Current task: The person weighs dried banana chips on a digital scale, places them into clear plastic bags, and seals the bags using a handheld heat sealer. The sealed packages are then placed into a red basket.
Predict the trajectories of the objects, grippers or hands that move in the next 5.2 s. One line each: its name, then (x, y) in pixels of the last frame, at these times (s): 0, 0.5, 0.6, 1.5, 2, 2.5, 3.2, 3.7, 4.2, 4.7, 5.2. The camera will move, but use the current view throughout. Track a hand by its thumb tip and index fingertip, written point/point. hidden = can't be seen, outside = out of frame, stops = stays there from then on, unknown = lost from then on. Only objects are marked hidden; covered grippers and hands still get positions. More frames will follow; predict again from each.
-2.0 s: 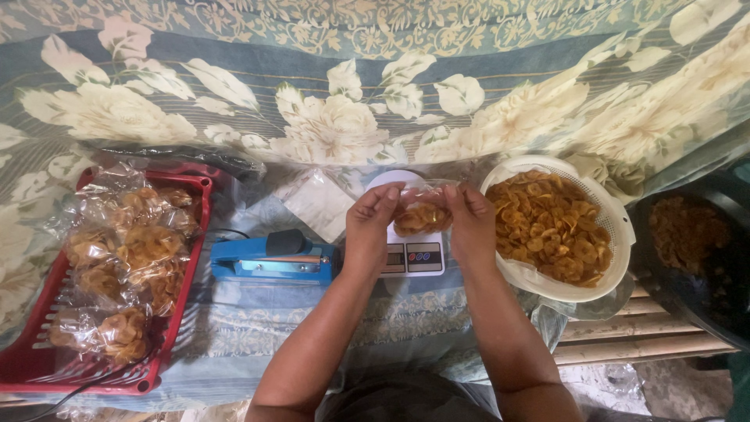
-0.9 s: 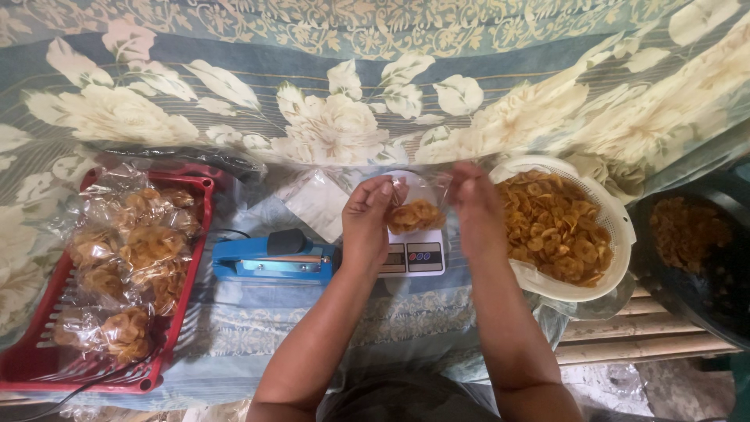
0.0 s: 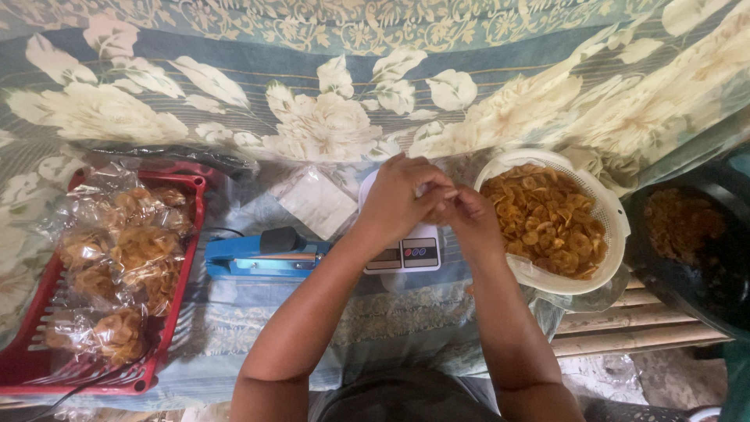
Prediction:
clear plastic bag of banana chips: (436, 211) (432, 204) (426, 207) (410, 212) (407, 217) (403, 225) (375, 214) (253, 241) (252, 244) stops
left hand: (447, 195)/(442, 189) (413, 189)/(420, 186) (409, 188)/(417, 189) (389, 184)/(402, 185) (387, 194)/(398, 193) (384, 203)/(396, 205) (346, 263)/(335, 241) (244, 297)/(235, 279) (256, 291)/(238, 275) (255, 289)/(231, 276) (255, 291)/(236, 280)
right hand: (437, 203)/(434, 197) (465, 186)/(455, 183) (464, 186)/(457, 183) (445, 184)/(430, 186) (446, 187)/(438, 184) (435, 203)/(421, 201) (380, 195)/(372, 192) (261, 280)/(242, 269) (275, 287)/(249, 282) (278, 289)/(251, 283) (293, 293)/(259, 286)

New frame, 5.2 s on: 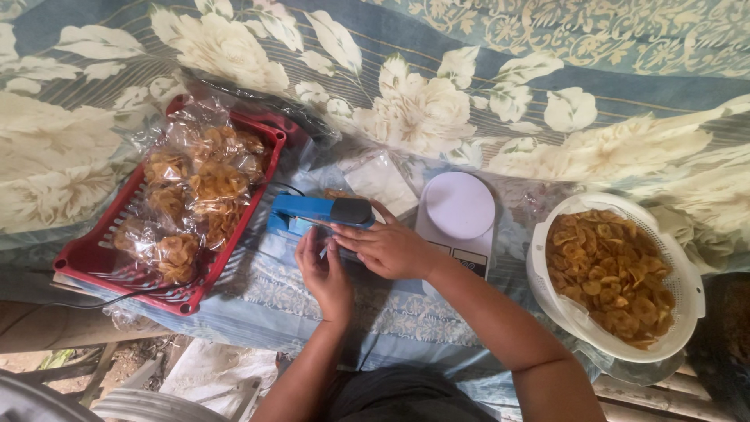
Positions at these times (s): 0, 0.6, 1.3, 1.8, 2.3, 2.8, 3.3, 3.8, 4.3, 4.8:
clear plastic bag of banana chips: (335, 199) (331, 200) (330, 204) (334, 202) (340, 205) (341, 206) (342, 205) (342, 206) (341, 204) (334, 228)
left hand: (331, 244)/(315, 229) (335, 244)/(308, 225) (340, 247)/(299, 225) (341, 246)/(299, 226) (341, 247)/(299, 227) (337, 244)/(321, 232) (349, 251)/(321, 231) (343, 245)/(326, 236) (344, 246)/(318, 231) (346, 239)/(315, 223)
right hand: (363, 258)/(335, 240) (358, 242)/(333, 223) (341, 235)/(323, 221) (360, 239)/(344, 221) (369, 245)/(356, 228) (371, 246)/(359, 234) (370, 246)/(358, 234) (370, 248)/(358, 233) (371, 245)/(355, 227) (354, 226)/(336, 208)

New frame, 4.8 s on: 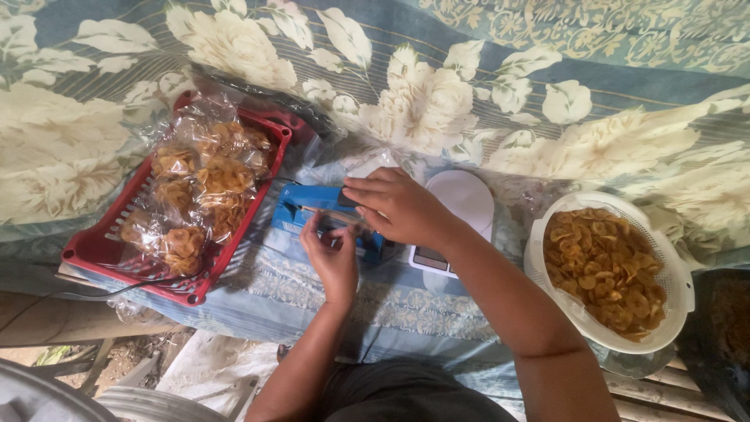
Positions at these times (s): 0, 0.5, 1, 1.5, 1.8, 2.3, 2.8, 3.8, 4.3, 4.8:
clear plastic bag of banana chips: (340, 217) (343, 195) (345, 197) (346, 198) (345, 198) (346, 199) (348, 198) (479, 234) (484, 237) (484, 240)
left hand: (351, 228)/(321, 211) (352, 230)/(318, 211) (329, 236)/(330, 237) (345, 233)/(349, 240) (344, 233)/(349, 240) (350, 236)/(353, 243) (351, 235)/(355, 240) (476, 209)/(468, 186) (484, 226)/(489, 221) (471, 214)/(481, 217)
right hand: (361, 212)/(344, 194) (372, 236)/(357, 212) (373, 240)/(361, 221) (374, 240)/(363, 222) (373, 241)/(362, 223) (375, 241)/(362, 223) (375, 239)/(364, 220) (489, 239)/(481, 221) (489, 239)/(479, 220) (544, 211)/(526, 217)

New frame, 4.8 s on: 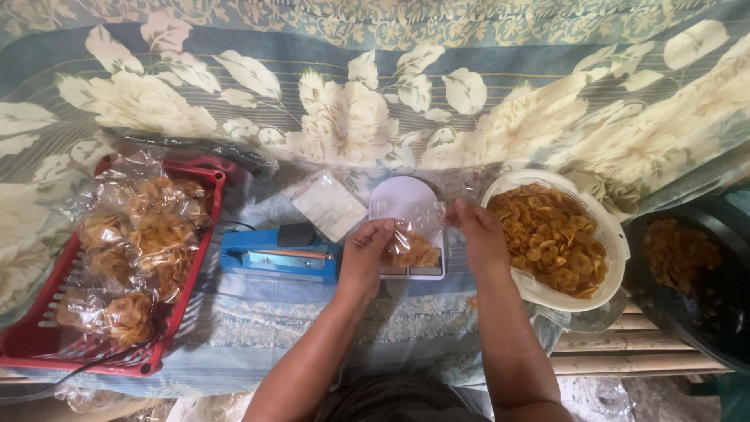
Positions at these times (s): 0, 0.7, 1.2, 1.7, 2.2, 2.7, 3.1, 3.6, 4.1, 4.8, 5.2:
clear plastic bag of banana chips: (412, 244) (407, 255) (95, 254) (109, 231) stops
clear plastic bag: hidden hidden hidden (325, 205) (333, 212) (461, 199) (457, 203) (422, 216) (425, 207) (412, 200) (418, 201)
left hand: (390, 224)/(402, 224) (390, 241)/(394, 239) (57, 234)/(31, 229) (109, 219)/(69, 199) (319, 258)/(317, 240) (421, 218)/(414, 190) (420, 216)/(425, 211) (412, 210)/(416, 209) (406, 203)/(409, 200) (420, 214)/(421, 196) (406, 197)/(396, 173)
right hand: (460, 203)/(448, 211) (413, 240)/(411, 238) (407, 219)/(398, 213) (359, 240)/(348, 230) (354, 234)/(352, 230) (488, 191)/(486, 183) (483, 194)/(482, 187) (429, 222)/(443, 199) (444, 215)/(446, 201) (413, 213)/(423, 179) (462, 194)/(448, 192)

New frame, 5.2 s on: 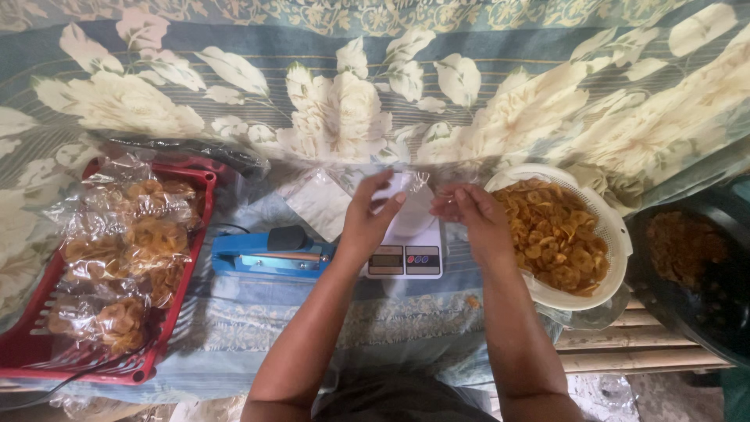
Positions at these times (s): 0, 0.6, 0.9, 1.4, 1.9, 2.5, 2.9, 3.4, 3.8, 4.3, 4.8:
clear plastic bag: (415, 202) (422, 218) (423, 223) (446, 213) (446, 215) (443, 212) (448, 211) stops
banana chip: hidden hidden hidden hidden hidden hidden hidden (495, 193) (474, 195) hidden hidden
left hand: (401, 198)/(392, 174) (423, 215)/(419, 224) (414, 208)/(408, 215) (431, 216)/(442, 201) (434, 219)/(444, 202) (440, 222)/(447, 196) (437, 216)/(445, 190) (451, 219)/(457, 193) (447, 217)/(450, 190) (444, 214)/(446, 188) (445, 220)/(451, 193)
right hand: (460, 194)/(446, 191) (418, 229)/(434, 201) (441, 221)/(439, 212) (506, 215)/(515, 208) (527, 210)/(530, 206) (449, 212)/(451, 201) (513, 200)/(515, 196) (501, 188)/(498, 186) (480, 189)/(482, 187) (504, 205)/(517, 207) (471, 211)/(480, 207)

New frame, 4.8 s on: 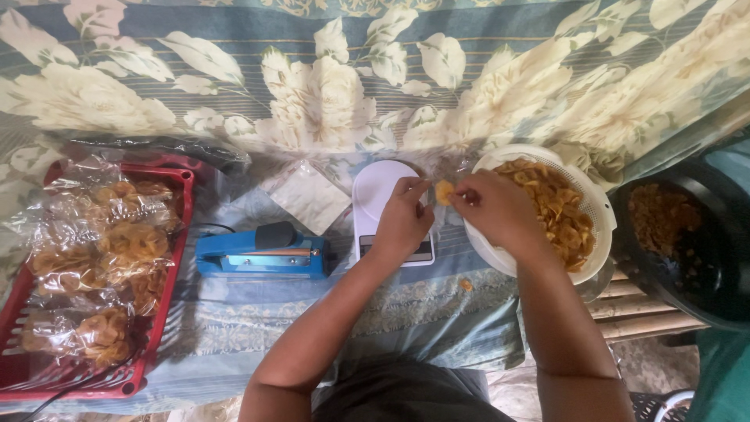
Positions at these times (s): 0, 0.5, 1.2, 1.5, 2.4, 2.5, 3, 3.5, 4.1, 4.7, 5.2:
clear plastic bag: (434, 202) (414, 197) (440, 206) (430, 201) (438, 201) (438, 199) (436, 200) (444, 206) (432, 200) (440, 202) (442, 203)
banana chip: hidden hidden hidden hidden hidden hidden (528, 176) (447, 199) hidden hidden hidden
banana chip: hidden hidden hidden hidden hidden hidden hidden hidden hidden (521, 179) (449, 187)
left hand: (427, 211)/(431, 183) (407, 203)/(410, 176) (434, 212)/(439, 185) (425, 209)/(427, 183) (430, 209)/(433, 183) (428, 207)/(432, 184) (430, 209)/(433, 184) (436, 212)/(440, 186) (425, 207)/(428, 181) (432, 211)/(436, 186) (434, 209)/(437, 181)
right hand: (452, 200)/(460, 196) (544, 198)/(549, 198) (446, 197)/(446, 186) (526, 177)/(524, 170) (526, 185)/(528, 176) (525, 181)/(528, 176) (528, 176)/(529, 172) (454, 197)/(458, 194) (559, 205)/(555, 195) (530, 176)/(527, 167) (454, 190)/(451, 180)

